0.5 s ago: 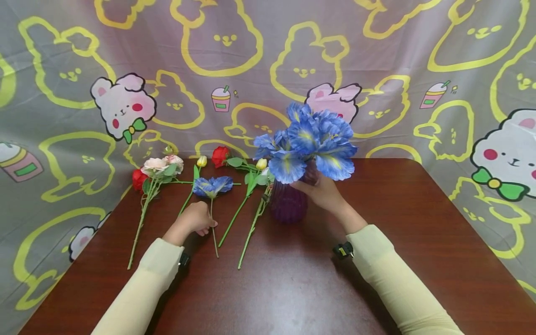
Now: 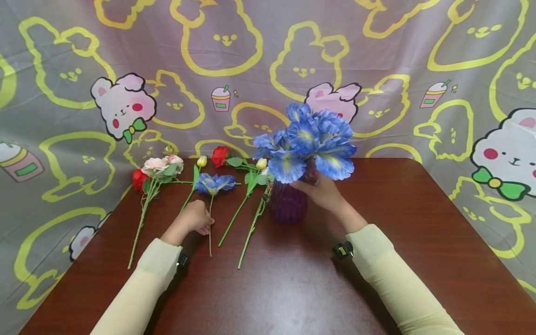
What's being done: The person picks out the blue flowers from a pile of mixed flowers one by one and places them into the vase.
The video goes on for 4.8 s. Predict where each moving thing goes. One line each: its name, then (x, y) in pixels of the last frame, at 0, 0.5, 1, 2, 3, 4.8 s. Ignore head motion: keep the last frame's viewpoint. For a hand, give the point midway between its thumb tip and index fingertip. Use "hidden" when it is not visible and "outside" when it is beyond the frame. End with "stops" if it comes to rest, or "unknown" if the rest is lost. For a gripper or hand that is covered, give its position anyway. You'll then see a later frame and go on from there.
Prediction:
blue artificial iris flower: (214, 187) (217, 178) (223, 157) (235, 139) (290, 180) hidden
left hand: (210, 224) (211, 219) (221, 203) (244, 185) (277, 202) (277, 185)
right hand: (295, 174) (298, 171) (298, 171) (282, 191) unknown

